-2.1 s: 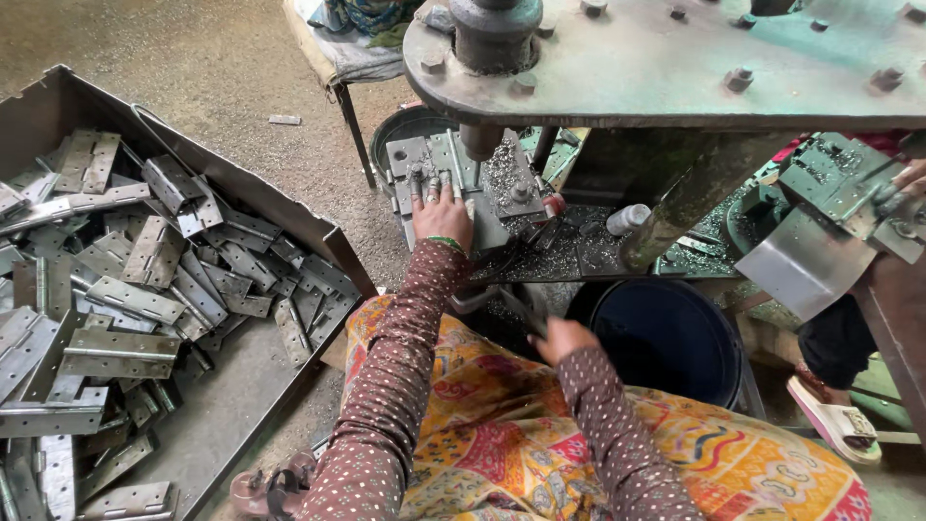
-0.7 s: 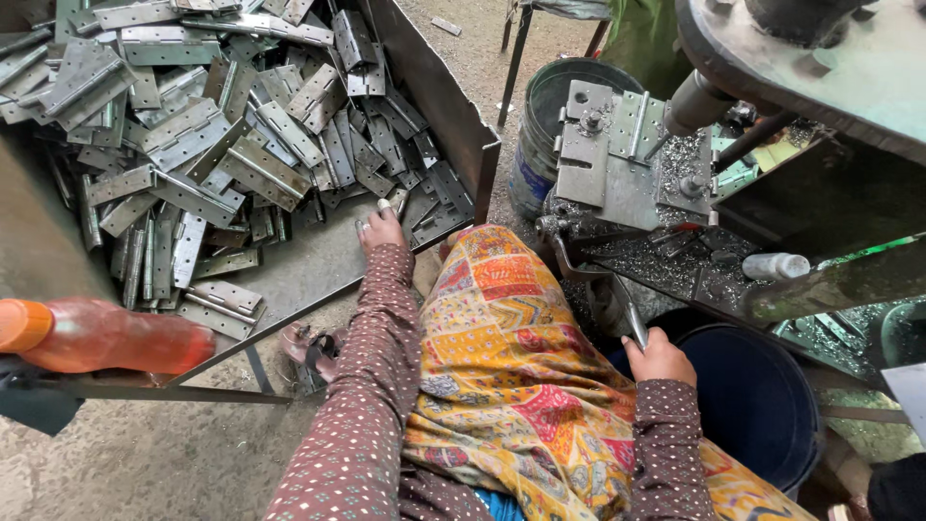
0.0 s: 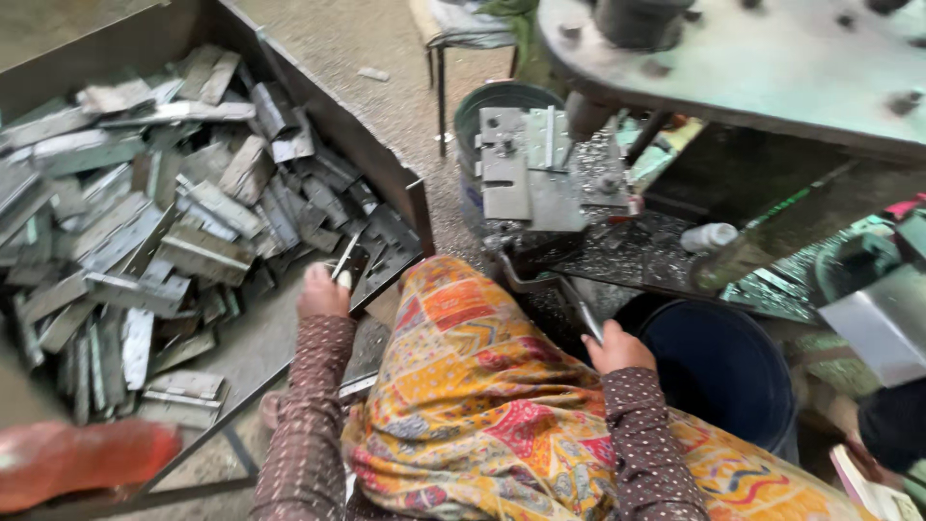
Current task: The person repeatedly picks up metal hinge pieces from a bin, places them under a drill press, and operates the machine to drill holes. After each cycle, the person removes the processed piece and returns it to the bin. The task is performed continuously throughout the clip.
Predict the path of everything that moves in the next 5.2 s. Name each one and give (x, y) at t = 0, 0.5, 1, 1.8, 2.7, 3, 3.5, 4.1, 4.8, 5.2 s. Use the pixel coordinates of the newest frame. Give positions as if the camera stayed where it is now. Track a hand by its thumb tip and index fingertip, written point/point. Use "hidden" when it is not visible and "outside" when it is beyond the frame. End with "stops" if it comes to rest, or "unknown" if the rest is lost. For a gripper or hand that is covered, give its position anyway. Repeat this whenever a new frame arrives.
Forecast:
steel hinge: (547, 139) (547, 139) (547, 139) (546, 113) hidden hidden hidden hidden hidden hidden
steel hinge: (346, 258) (512, 176) (557, 211) (549, 178) (550, 155) (550, 154) (542, 138) (551, 162) (551, 161) (539, 188)
left hand: (350, 273)/(333, 267) (516, 216)/(520, 193) (575, 266)/(547, 228) (549, 227)/(538, 206) (551, 200)/(545, 187) (555, 194)/(548, 182) (539, 188)/(535, 180) (548, 221)/(544, 212) (554, 191)/(557, 174) (532, 208)/(521, 184)
right hand: (586, 335)/(608, 338) (581, 333)/(603, 334) (590, 320)/(608, 315) (569, 339)/(588, 336) (583, 321)/(603, 325) (573, 339)/(592, 344) (577, 328)/(598, 334) (590, 300)/(608, 309) (603, 291)/(614, 299) (585, 304)/(605, 308)

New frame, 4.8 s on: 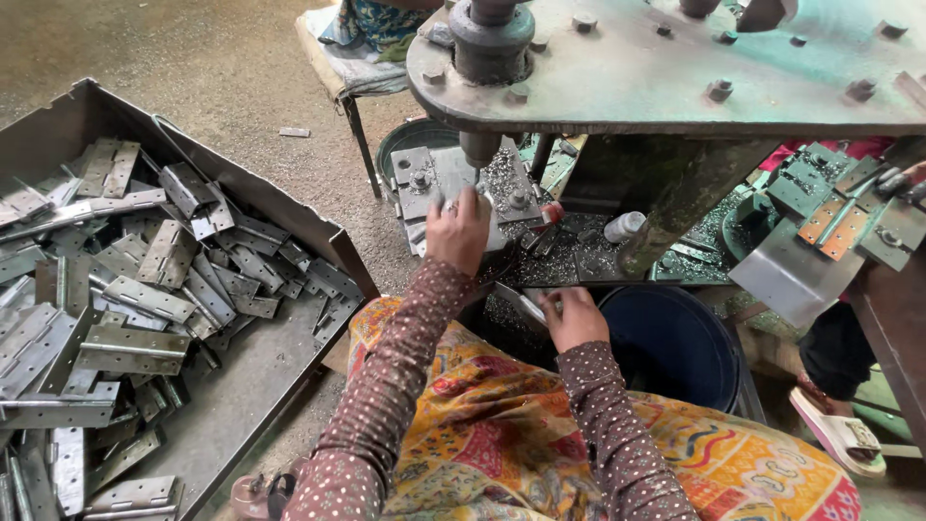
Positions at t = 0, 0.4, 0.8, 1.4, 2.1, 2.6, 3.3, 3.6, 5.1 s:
bent metal lever handle: (521, 302) (524, 305) (523, 304) (527, 298) (528, 304) (523, 320) (528, 321) (533, 312) (525, 313)
steel hinge: (460, 191) (458, 217) (471, 214) (468, 205) (465, 189) (462, 178) (455, 166) (450, 174) (450, 174)
brownish steel hinge: (133, 350) (133, 350) (133, 350) (133, 350) (133, 350) (133, 350) (133, 350) (133, 350) (456, 230)
left hand: (473, 217)/(470, 201) (457, 237)/(442, 217) (482, 249)/(470, 227) (479, 237)/(467, 220) (475, 236)/(468, 230) (474, 232)/(469, 225) (475, 233)/(465, 222) (348, 269)/(334, 255) (477, 265)/(478, 247)
right hand: (541, 299)/(554, 304) (530, 315)/(551, 314) (532, 329)/(552, 325) (540, 332)/(558, 324) (535, 335)/(556, 328) (532, 347)/(551, 341) (541, 353)/(561, 345) (547, 347)/(571, 345) (532, 340)/(557, 338)

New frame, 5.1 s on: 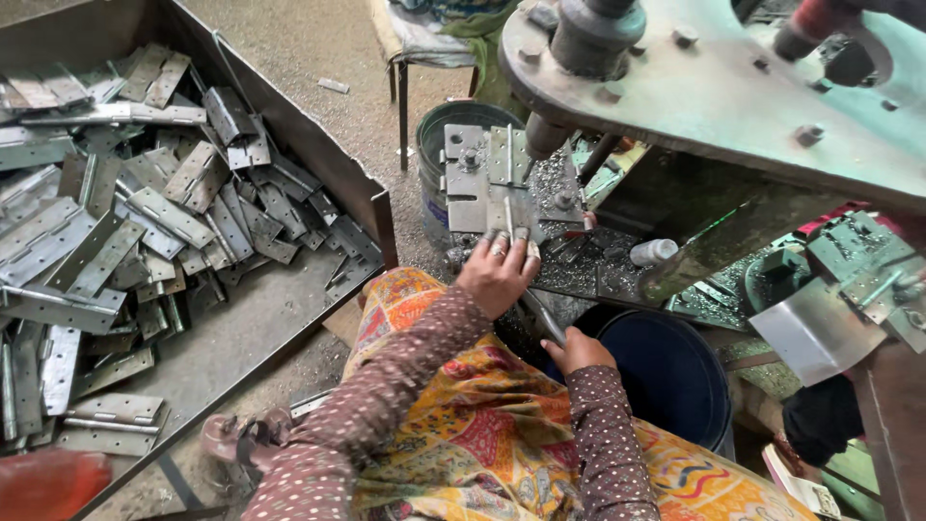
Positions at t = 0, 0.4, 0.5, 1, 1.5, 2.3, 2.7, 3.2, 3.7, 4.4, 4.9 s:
brownish steel hinge: (509, 217) (515, 210) (516, 202) (518, 200) (508, 189) (511, 172) (505, 162) (507, 165) (511, 214) (504, 226) (518, 208)
left hand: (519, 256)/(523, 239) (513, 251)/(507, 231) (516, 247)/(507, 232) (515, 241)/(509, 227) (508, 225)/(503, 211) (502, 223)/(498, 215) (502, 205)/(498, 200) (506, 215)/(499, 211) (517, 236)/(515, 231) (502, 253)/(497, 227) (516, 253)/(506, 228)
right hand: (545, 343)/(568, 347) (553, 334)/(571, 329) (556, 331)/(574, 329) (540, 352)/(558, 349) (539, 349)/(557, 348) (538, 350)/(555, 349) (548, 342)/(568, 342) (545, 337)/(567, 342) (545, 318)/(568, 323) (542, 330)/(566, 340) (540, 354)/(556, 355)

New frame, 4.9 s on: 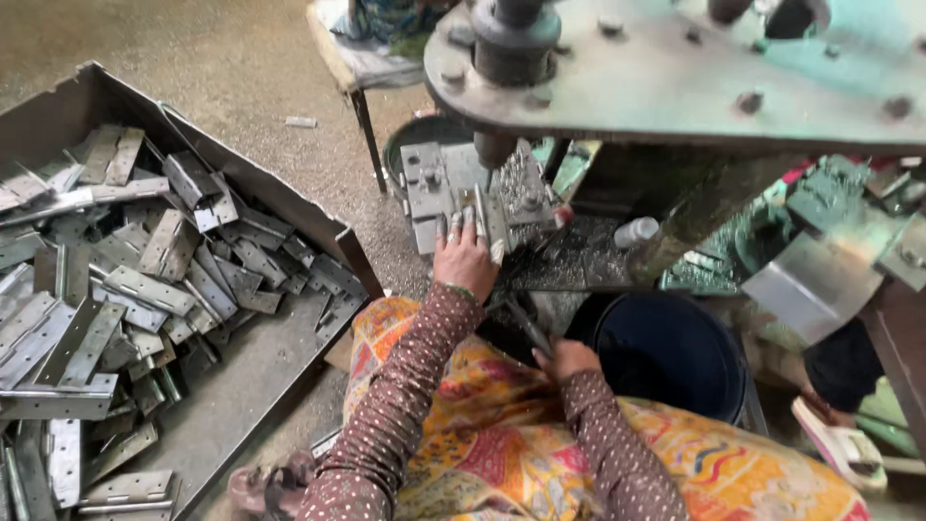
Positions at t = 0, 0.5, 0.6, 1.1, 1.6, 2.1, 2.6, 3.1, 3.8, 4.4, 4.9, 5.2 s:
bent metal lever handle: (528, 326) (524, 314) (525, 326) (523, 308) (522, 311) (523, 329) (525, 323) (534, 322) (541, 318) (533, 322) stops
brownish steel hinge: (479, 217) (470, 202) (470, 200) (467, 187) (465, 187) (467, 184) (460, 168) (465, 180) (465, 180) (465, 180) (465, 180) (462, 169)
steel hinge: hidden hidden hidden hidden hidden hidden hidden hidden (202, 286) (243, 264) (481, 233) (478, 226)
left hand: (486, 261)/(473, 239) (475, 235)/(468, 226) (475, 235)/(468, 226) (473, 233)/(469, 226) (472, 233)/(468, 221) (475, 234)/(471, 224) (466, 215)/(463, 216) (419, 263)/(412, 248) (220, 312)/(210, 296) (229, 273)/(223, 259) (503, 272)/(501, 249) (486, 268)/(475, 254)
right hand: (533, 357)/(551, 354) (534, 342)/(551, 340) (532, 350)/(550, 345) (531, 338)/(553, 336) (532, 337)/(550, 334) (531, 359)/(550, 357) (530, 351)/(552, 350) (549, 357)/(569, 358) (553, 351)/(577, 356) (544, 353)/(565, 354) (537, 349)/(560, 345) (535, 349)/(555, 344)

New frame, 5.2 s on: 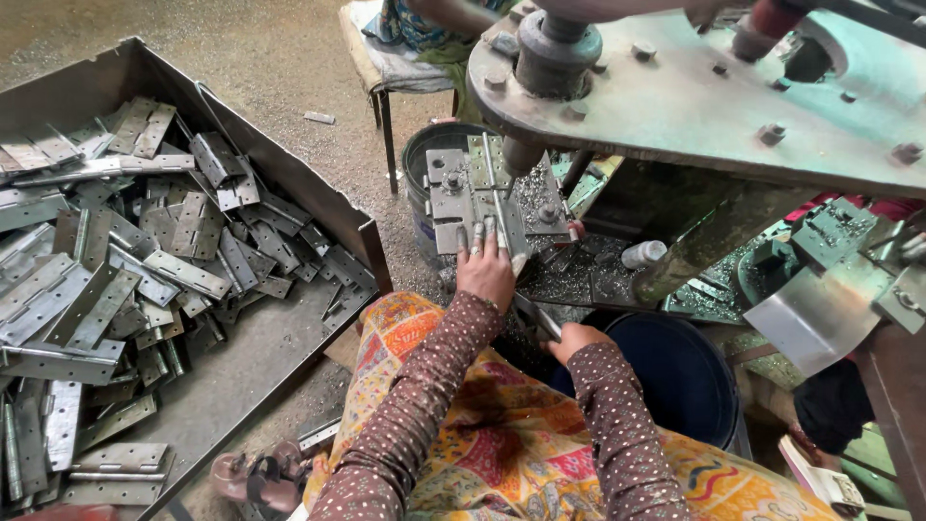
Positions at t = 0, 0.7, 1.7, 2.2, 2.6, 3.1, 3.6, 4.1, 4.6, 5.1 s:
steel hinge: (499, 220) (499, 208) (489, 183) (484, 171) (487, 166) (511, 242) (474, 213) (502, 222) (500, 210) (499, 200)
left hand: (504, 262)/(494, 248) (508, 245)/(495, 234) (491, 224)/(490, 206) (484, 213)/(481, 209) (484, 206)/(483, 202) (516, 273)/(512, 259) (487, 233)/(489, 211) (509, 257)/(496, 234) (503, 244)/(492, 226) (503, 226)/(491, 210)
right hand: (545, 346)/(564, 343) (545, 339)/(566, 337) (535, 351)/(555, 353) (543, 339)/(565, 341) (534, 356)/(555, 356) (560, 300)/(582, 294) (554, 306)/(577, 296) (548, 319)/(567, 315) (540, 347)/(559, 346) (551, 346)/(568, 342)

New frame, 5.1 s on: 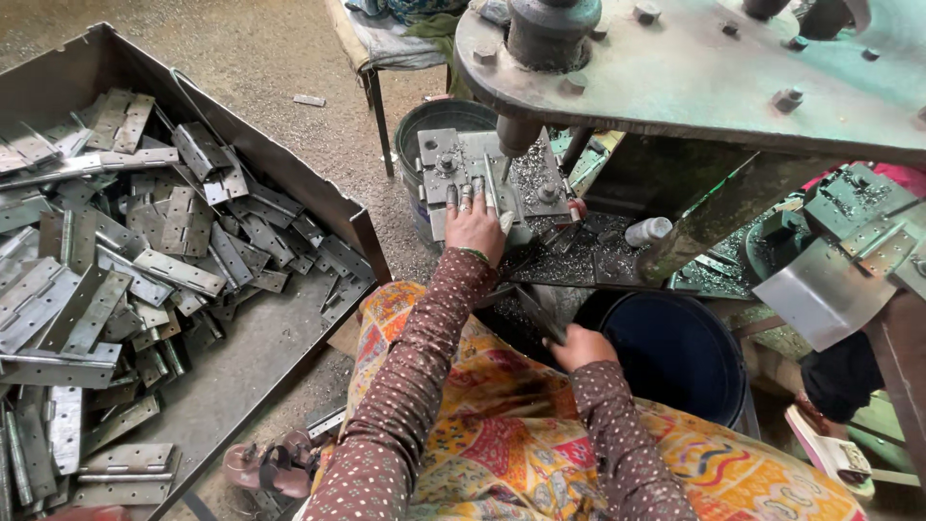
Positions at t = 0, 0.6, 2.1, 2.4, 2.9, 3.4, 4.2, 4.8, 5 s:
bent metal lever handle: (537, 314) (533, 310) (529, 318) (536, 310) (540, 299) (551, 300) (539, 304) (540, 295) (537, 310)
steel hinge: (491, 188) (487, 184) (480, 151) (484, 155) (484, 155) (484, 155) (484, 155) (477, 143) (482, 134)
grey steel hinge: (58, 366) (58, 366) (58, 366) (58, 366) (58, 366) (66, 355) (482, 208) (493, 200) (497, 192)
left hand: (496, 215)/(483, 199) (488, 222)/(483, 213) (486, 197)/(480, 193) (479, 219)/(477, 209) (169, 305)/(122, 280) (133, 337)/(111, 340) (495, 247)/(487, 214) (506, 242)/(491, 215) (510, 241)/(495, 218)
right hand: (548, 334)/(566, 330) (539, 336)/(558, 333) (539, 337)/(557, 332) (550, 344)/(571, 346) (558, 333)/(584, 338) (559, 329)/(584, 334) (546, 326)/(568, 329) (550, 320)/(568, 318) (546, 334)/(562, 325)

